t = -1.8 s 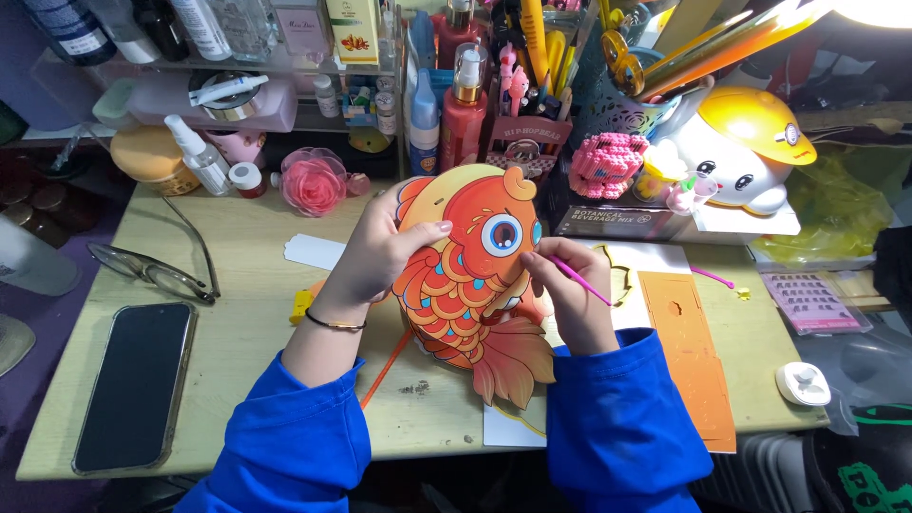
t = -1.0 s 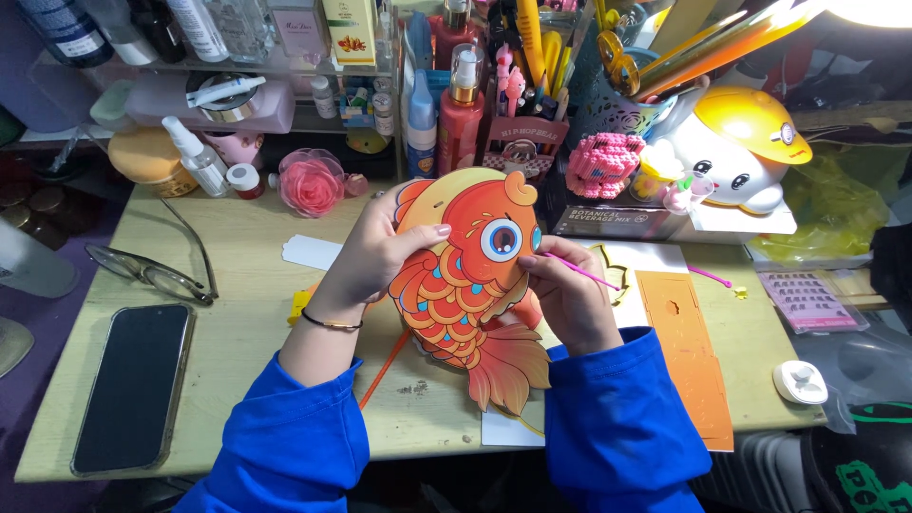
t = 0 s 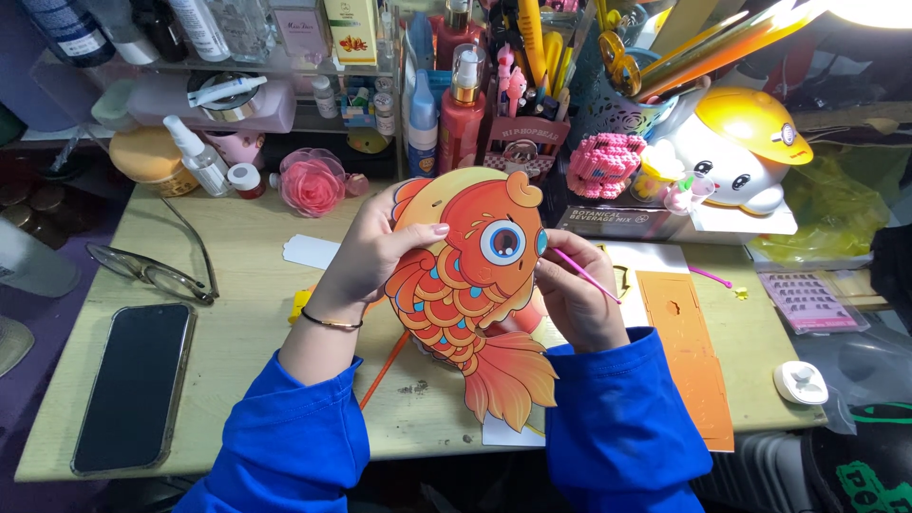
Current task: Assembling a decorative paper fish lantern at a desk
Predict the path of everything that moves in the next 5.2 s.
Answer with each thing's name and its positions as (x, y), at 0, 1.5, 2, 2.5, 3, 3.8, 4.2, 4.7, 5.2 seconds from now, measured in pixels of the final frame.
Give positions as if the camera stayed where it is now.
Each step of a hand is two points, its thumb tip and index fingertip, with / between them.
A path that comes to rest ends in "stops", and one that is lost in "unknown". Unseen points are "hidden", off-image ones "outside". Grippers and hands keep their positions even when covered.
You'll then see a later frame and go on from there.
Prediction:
orange paper fish cutout: (466, 279) (421, 260) (455, 246) (466, 222) (476, 234) (479, 250) (447, 230) (453, 217) (456, 184)
pink plastic stick: (586, 276) (564, 250) (603, 255) (574, 262) (538, 274) (529, 285) (562, 272) (590, 259) (560, 296)
left hand: (453, 228)/(456, 197) (459, 220)/(465, 204) (354, 174)/(349, 165) (459, 204)/(455, 196) (470, 226)/(457, 212) (464, 222)/(457, 227) (381, 181)/(380, 203) (386, 183)/(375, 213) (430, 175)/(441, 188)
right hand: (533, 262)/(530, 238) (502, 233)/(560, 182) (562, 221)/(586, 195) (542, 231)/(566, 217) (505, 246)/(527, 238) (502, 256)/(517, 249) (531, 242)/(552, 233) (558, 228)/(573, 221) (511, 252)/(526, 261)

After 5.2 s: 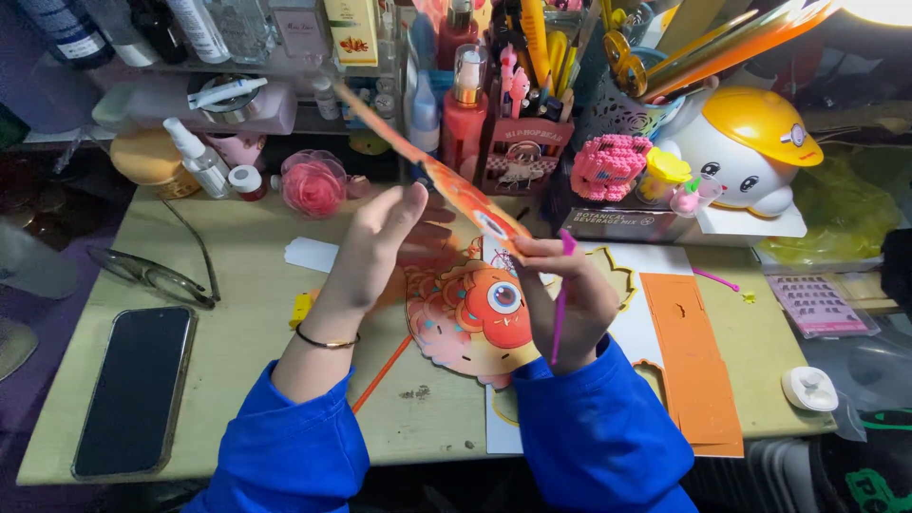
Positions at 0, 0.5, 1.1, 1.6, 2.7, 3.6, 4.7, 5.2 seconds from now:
orange paper fish cutout: (453, 188) (470, 222) (457, 211) (454, 215) (454, 237) (448, 257) (450, 249) (471, 216)
pink plastic stick: (560, 302) (561, 263) (559, 281) (558, 283) (569, 278) (564, 282) (570, 283) (578, 271)
left hand: (426, 180)/(439, 192) (451, 231)/(461, 211) (435, 209)/(439, 195) (436, 216)/(447, 200) (409, 214)/(428, 204) (412, 264)/(412, 202) (395, 245)/(398, 258) (403, 224)/(421, 212)
right hand: (510, 257)/(525, 267) (519, 243)/(553, 213) (488, 257)/(506, 246) (487, 255)/(503, 249) (499, 259)/(510, 248) (491, 272)/(497, 255) (508, 268)/(509, 252) (522, 249)/(527, 241)

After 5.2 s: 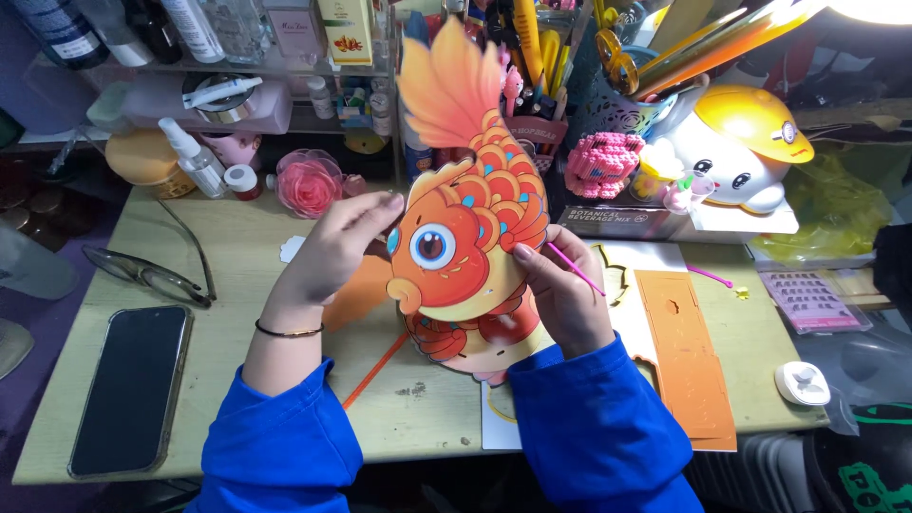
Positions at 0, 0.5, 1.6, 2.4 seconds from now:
orange paper fish cutout: (469, 214) (468, 239) stops
pink plastic stick: (574, 268) (573, 269) (571, 270) (587, 281)
left hand: (402, 222)/(419, 210) (433, 247)/(444, 245) (428, 248)/(444, 237) (429, 250)/(444, 230)
right hand: (519, 246)/(524, 238) (517, 247)/(520, 229) (511, 257)/(516, 231) (533, 266)/(532, 242)

